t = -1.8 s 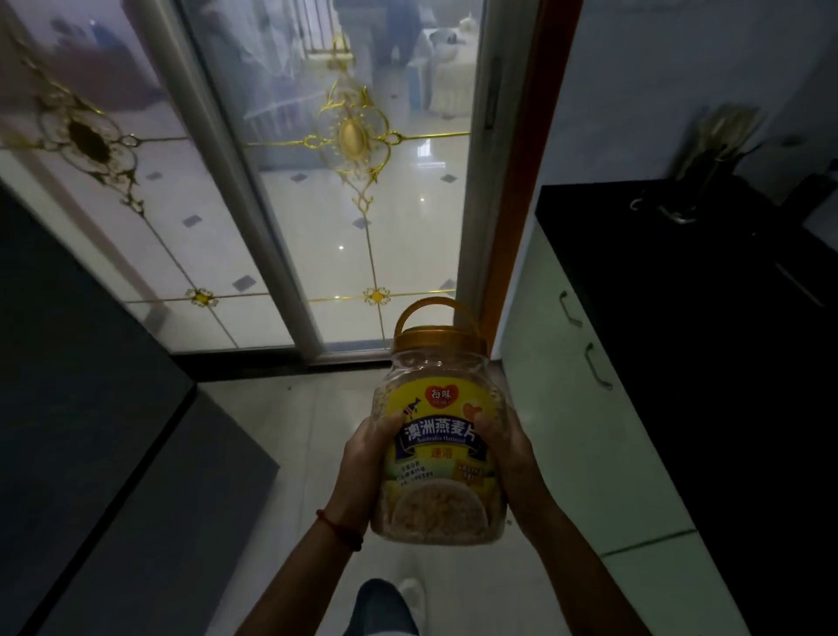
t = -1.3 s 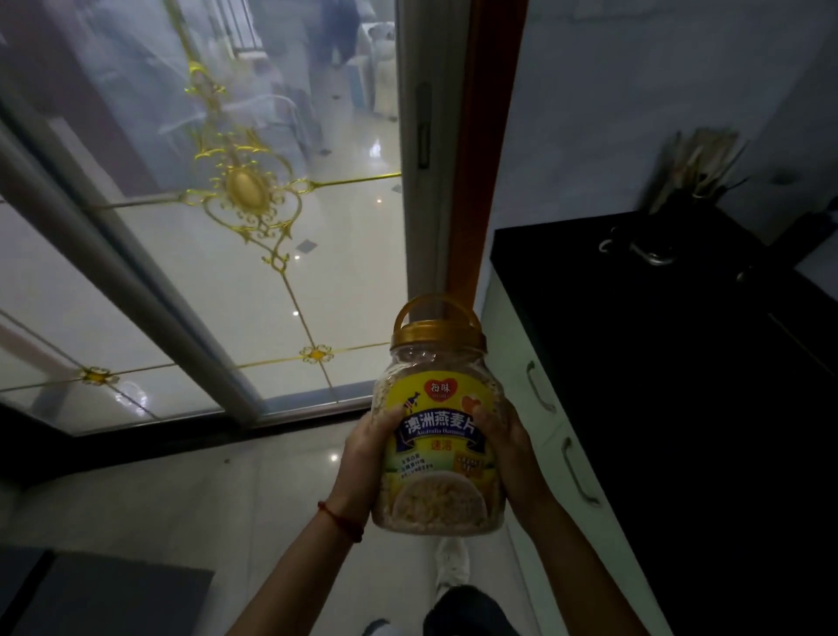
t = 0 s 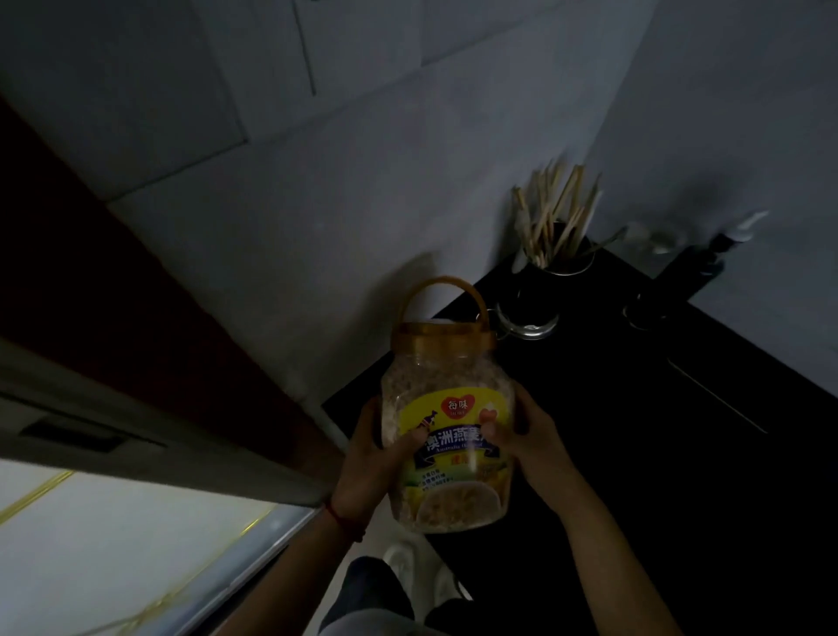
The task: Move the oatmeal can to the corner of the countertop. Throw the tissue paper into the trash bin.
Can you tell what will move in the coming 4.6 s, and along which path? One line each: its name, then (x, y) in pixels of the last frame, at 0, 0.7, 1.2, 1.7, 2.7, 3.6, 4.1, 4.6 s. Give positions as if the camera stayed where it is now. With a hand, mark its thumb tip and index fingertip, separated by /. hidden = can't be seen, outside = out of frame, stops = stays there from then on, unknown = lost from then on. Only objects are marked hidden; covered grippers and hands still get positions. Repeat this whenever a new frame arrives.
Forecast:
oatmeal jar with orange lid and yellow label: (448, 428) (439, 356) (435, 353) (435, 353) hidden hidden hidden hidden
left hand: (434, 436)/(400, 396) (448, 406)/(389, 352) (443, 415)/(409, 400) (545, 553)/(549, 562) outside unknown
right hand: (476, 431)/(481, 372) (471, 386)/(486, 331) (484, 410)/(492, 387) outside unknown

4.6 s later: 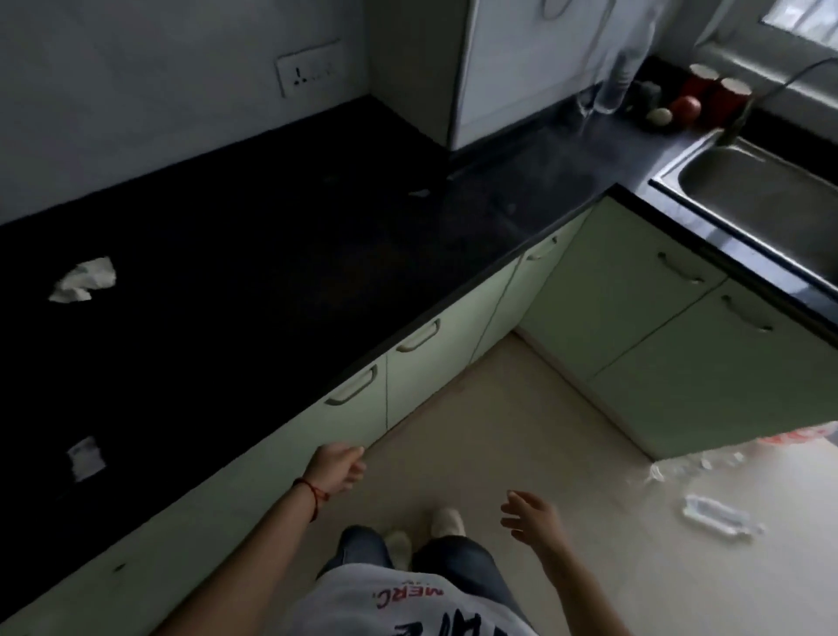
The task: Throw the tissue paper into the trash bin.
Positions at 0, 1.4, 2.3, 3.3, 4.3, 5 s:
crumpled white tissue: (84, 279) (84, 279) (155, 318) (648, 501) outside outside
left hand: (360, 450)/(363, 458) (172, 404)/(162, 412) (169, 396)/(166, 405) (596, 406)/(574, 399) outside outside
right hand: (508, 494)/(502, 496) (107, 280)/(104, 273) (130, 288)/(122, 290) (701, 506)/(697, 494) outside outside

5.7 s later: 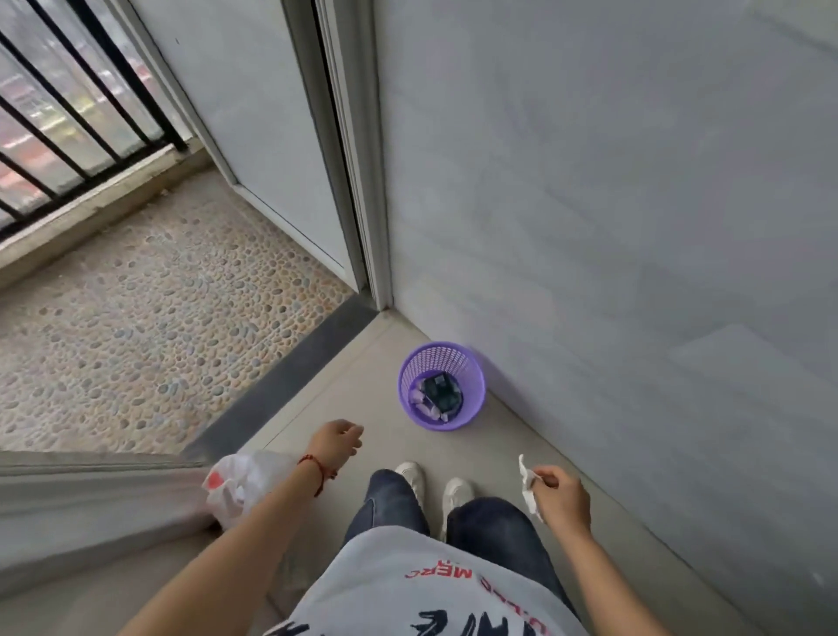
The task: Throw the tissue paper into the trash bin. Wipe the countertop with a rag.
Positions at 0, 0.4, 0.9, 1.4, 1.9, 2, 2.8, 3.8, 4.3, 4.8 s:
crumpled white tissue: (529, 488) (490, 432) (450, 386) (450, 386) (450, 386) (450, 386) hidden hidden hidden hidden
left hand: (359, 427)/(363, 436) (362, 410)/(364, 418) (354, 423)/(356, 432) (329, 492)/(340, 493) outside outside outside outside unknown
right hand: (529, 478)/(527, 478) (484, 394)/(485, 396) (486, 382)/(491, 378) (473, 388)/(472, 384) (431, 462)/(440, 461) (420, 514)/(417, 505) outside outside outside unknown

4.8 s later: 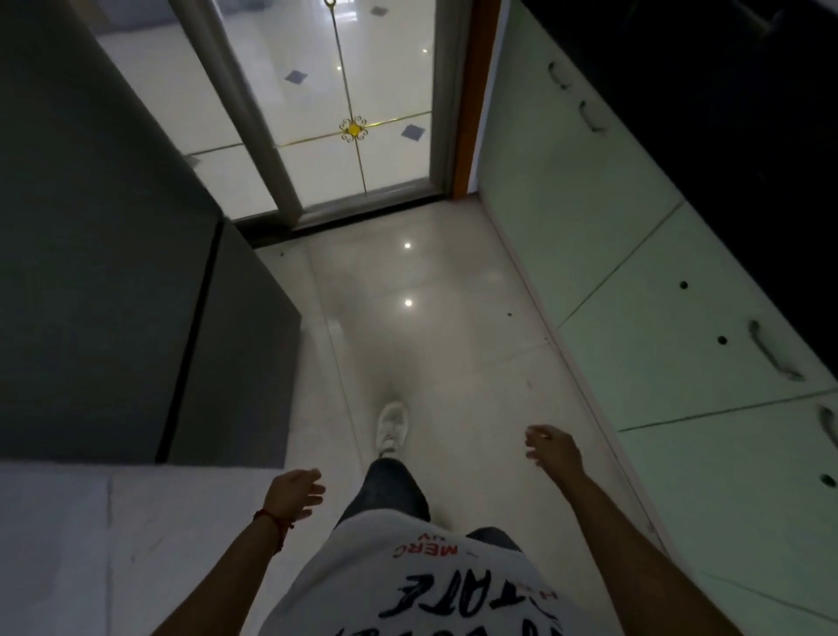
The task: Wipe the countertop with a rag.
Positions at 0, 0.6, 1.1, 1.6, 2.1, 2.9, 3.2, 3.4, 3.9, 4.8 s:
dark blue rag: hidden hidden (788, 43) (788, 43) (795, 39) (744, 69) (736, 97) (721, 150) (524, 341) outside
left hand: (321, 473)/(323, 480) (432, 208)/(433, 218) (512, 155)/(509, 168) (643, 26)/(640, 38) (652, 45)/(643, 59) (654, 42)/(643, 58) (644, 57)/(644, 59) (669, 69)/(662, 84) (627, 257)/(624, 267) (703, 568)/(698, 560)
right hand: (526, 435)/(524, 434) (539, 332)/(536, 338) (633, 194)/(627, 198) (742, 76)/(738, 80) (805, 32)/(818, 46) (758, 47)/(775, 65) (734, 83)/(751, 96) (717, 138)/(731, 148) (532, 331)/(523, 355) outside

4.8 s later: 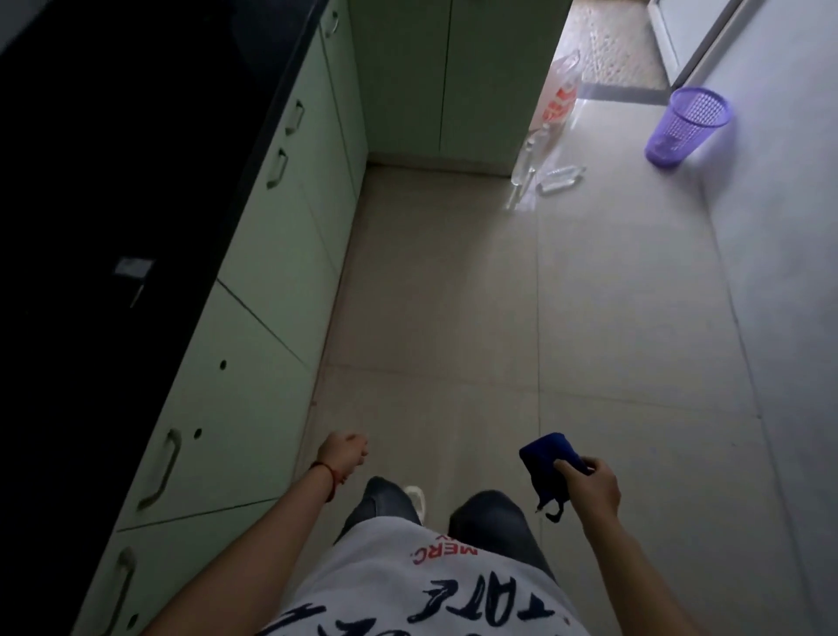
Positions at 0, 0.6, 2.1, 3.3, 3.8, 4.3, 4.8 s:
dark blue rag: (551, 467) (544, 266) outside outside (222, 38) (188, 19) (159, 45)
left hand: (366, 437)/(369, 449) (393, 290)/(399, 295) (274, 34)/(260, 40) (273, 38)/(256, 43) (223, 49)/(215, 75) (221, 51)/(215, 76) (204, 59)/(195, 80)
right hand: (555, 463)/(574, 460) (547, 255)/(557, 254) outside outside (225, 31)/(201, 28) (182, 21)/(163, 8) (138, 32)/(123, 18)

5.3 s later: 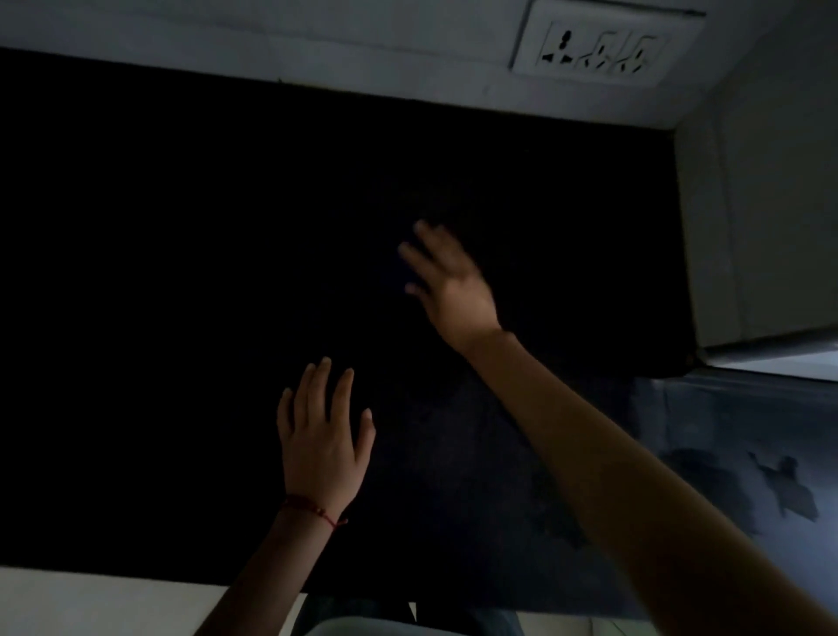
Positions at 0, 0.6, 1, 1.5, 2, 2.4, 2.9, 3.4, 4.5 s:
dark blue rag: (419, 262) (433, 256) (340, 336) (353, 368) (335, 409) (117, 623) outside outside outside
left hand: (362, 408)/(343, 374) (316, 429)/(294, 392) (301, 437)/(279, 401) (292, 430)/(278, 406) (280, 537)/(253, 508) outside outside outside outside
right hand: (413, 282)/(408, 246) (409, 272)/(410, 235) (342, 355)/(326, 318) (337, 372)/(333, 322) (313, 413)/(331, 369) outside/(94, 579) outside outside outside

